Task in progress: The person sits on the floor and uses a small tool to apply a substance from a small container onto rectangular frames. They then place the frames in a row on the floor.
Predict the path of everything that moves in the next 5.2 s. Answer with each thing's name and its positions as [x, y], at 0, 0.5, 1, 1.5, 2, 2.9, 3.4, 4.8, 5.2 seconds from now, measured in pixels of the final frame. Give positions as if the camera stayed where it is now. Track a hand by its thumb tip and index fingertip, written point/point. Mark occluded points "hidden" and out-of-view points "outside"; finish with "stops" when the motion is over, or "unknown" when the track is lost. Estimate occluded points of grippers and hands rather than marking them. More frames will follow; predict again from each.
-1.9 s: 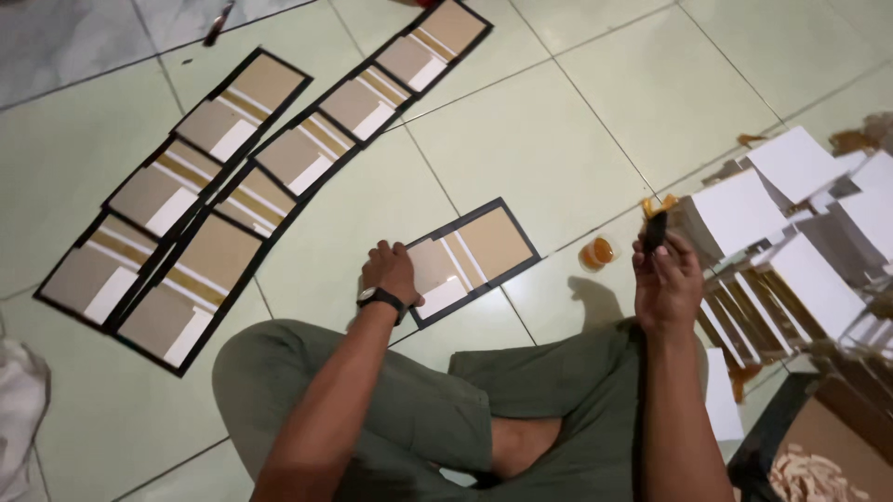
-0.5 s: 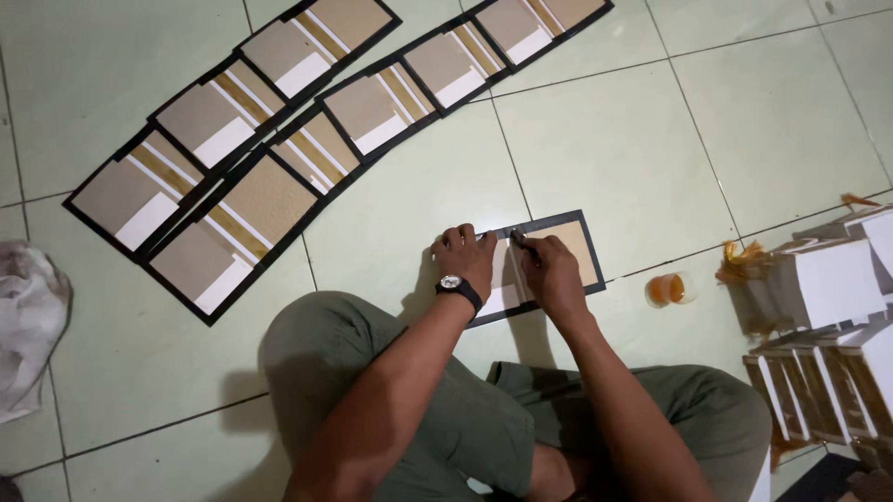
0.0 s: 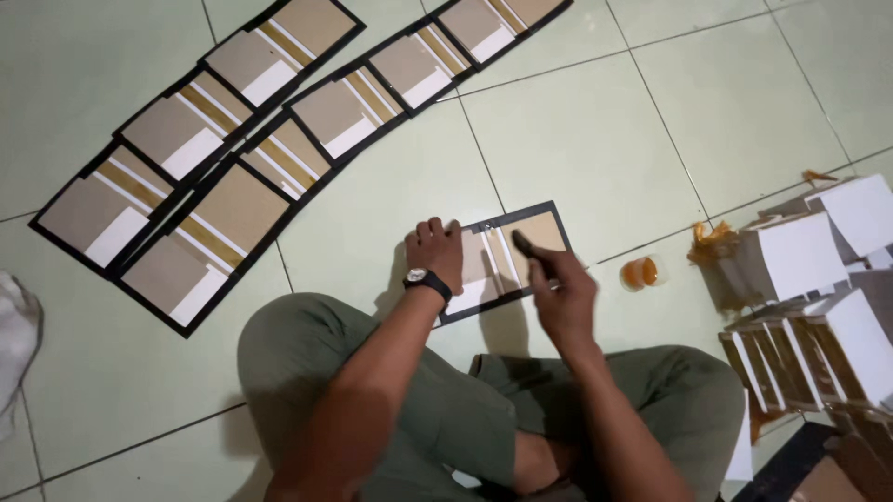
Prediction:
small black spreading tool: [526, 247] [834, 248] [837, 246] [518, 241] [498, 234] [504, 258] [510, 279] [674, 275] [664, 276]
left hand: [457, 291]/[453, 226] [719, 287]/[712, 225] [514, 391]/[535, 374] [450, 255]/[429, 187] [450, 259]/[436, 192] stops
right hand: [534, 263]/[535, 250] [861, 282]/[877, 268] [857, 279]/[880, 268] [526, 250]/[528, 240] [501, 244]/[500, 235] [507, 273]/[509, 262] [512, 294]/[517, 286] [677, 277]/[688, 266] [663, 275]/[673, 268]

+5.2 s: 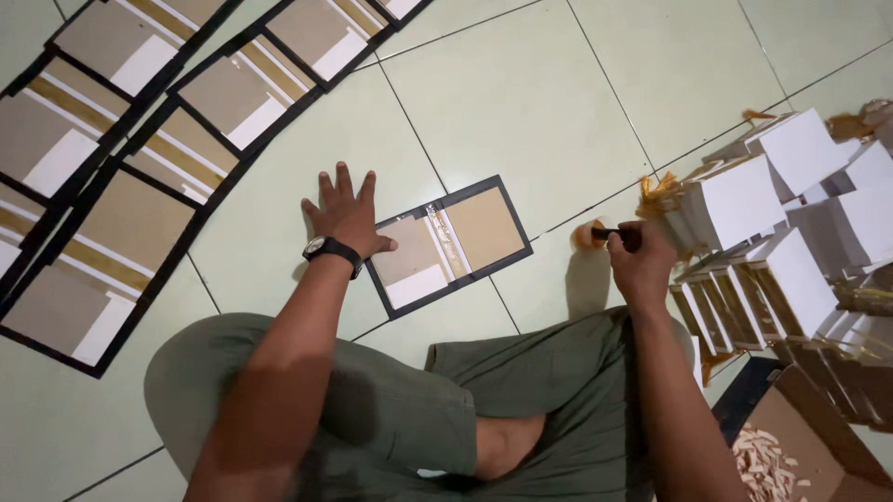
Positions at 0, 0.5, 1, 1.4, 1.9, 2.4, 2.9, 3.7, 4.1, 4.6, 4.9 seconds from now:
small black spreading tool: [613, 236] [626, 235] [658, 233] [663, 236] [665, 235] [670, 236] [673, 236] [692, 237] [702, 238] [737, 233] [670, 237]
right hand: [612, 235]/[621, 226] [646, 234]/[647, 228] [681, 237]/[682, 231] [686, 239]/[689, 232] [687, 240]/[689, 233] [694, 244]/[692, 237] [694, 248]/[697, 240] [702, 255]/[711, 237] [709, 258]/[724, 244] [741, 257]/[763, 239] [682, 252]/[692, 239]

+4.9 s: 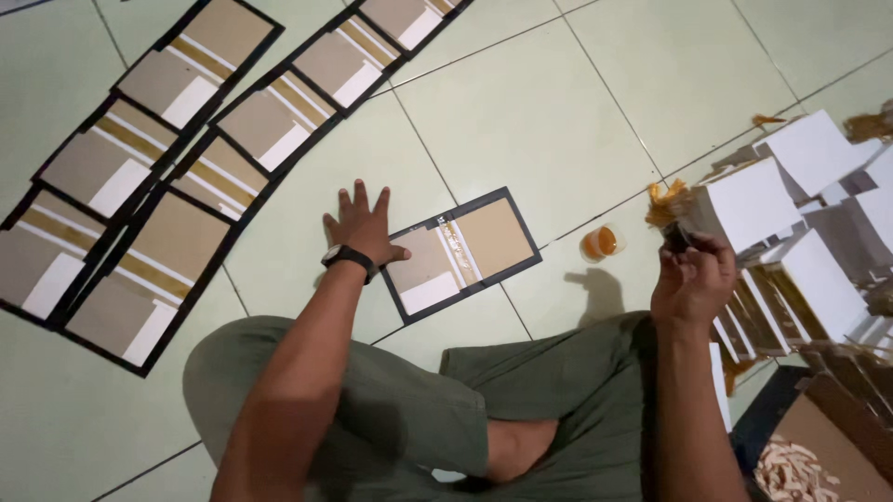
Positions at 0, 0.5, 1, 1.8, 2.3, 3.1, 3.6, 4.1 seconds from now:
small black spreading tool: [677, 240] [473, 233] [453, 235] [464, 257] [475, 284] stops
right hand: [689, 254]/[699, 241] [481, 240]/[486, 227] [456, 245]/[454, 235] [471, 268]/[469, 262] [477, 293]/[481, 288] [487, 300]/[486, 291] [491, 302]/[490, 296] [483, 300]/[483, 291]

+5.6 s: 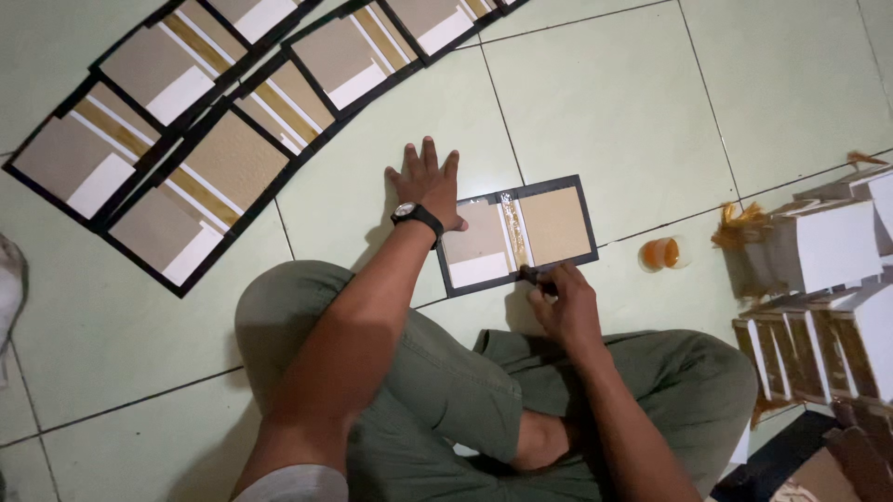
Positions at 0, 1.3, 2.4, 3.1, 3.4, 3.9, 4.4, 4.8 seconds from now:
small black spreading tool: [534, 278] [536, 284] [537, 285] [534, 270] [524, 238] [520, 215] stops
right hand: [535, 290]/[540, 283] [535, 298]/[543, 294] [540, 299]/[548, 294] [537, 283]/[540, 279] [527, 249]/[530, 242] [520, 224]/[526, 218] [523, 214]/[528, 209] [520, 217]/[525, 211]

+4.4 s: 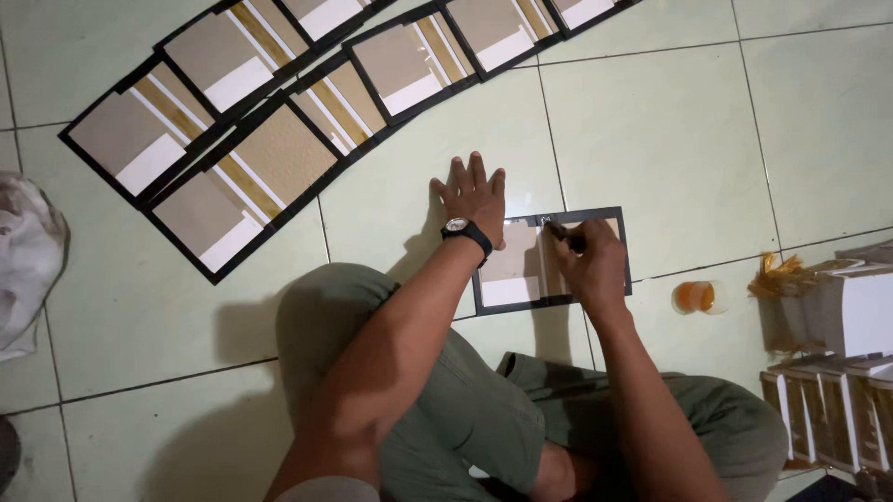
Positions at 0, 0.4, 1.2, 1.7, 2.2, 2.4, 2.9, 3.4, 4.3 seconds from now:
small black spreading tool: [562, 234] [560, 237] [559, 252] [560, 275] [562, 247] [565, 287] [568, 305] [561, 290] [565, 312]
right hand: [564, 240]/[570, 236] [561, 244]/[567, 238] [558, 266]/[561, 261] [560, 289]/[565, 283] [565, 259]/[566, 252] [565, 302]/[569, 294] [567, 317]/[571, 312] [561, 304]/[565, 298] [569, 327]/[574, 321]

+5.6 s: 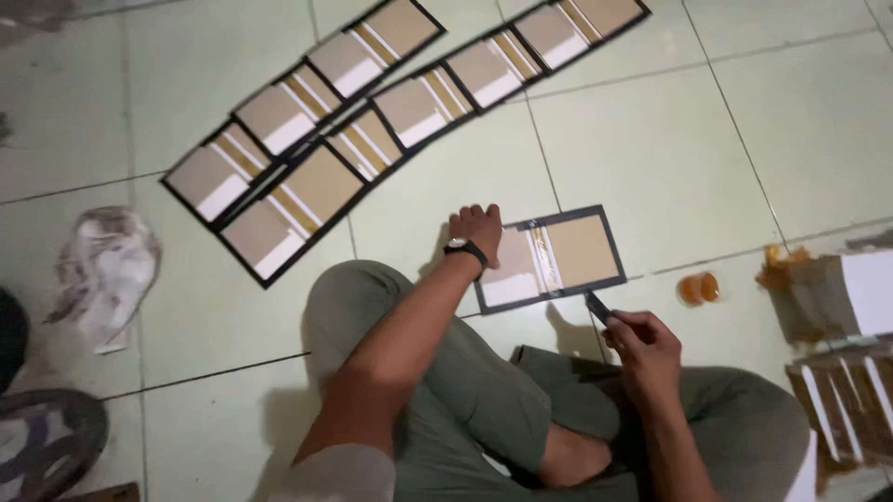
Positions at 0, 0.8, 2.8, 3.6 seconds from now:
small black spreading tool: [599, 308] [632, 292] [622, 341] [617, 265]
black-edged rectangular cardboard frame: [546, 259] [554, 254] outside hidden
left hand: [496, 268]/[489, 216] [485, 264]/[486, 240] outside outside
right hand: [609, 321]/[614, 316] [642, 309]/[645, 304] [761, 291]/[769, 261] [616, 284]/[620, 276]

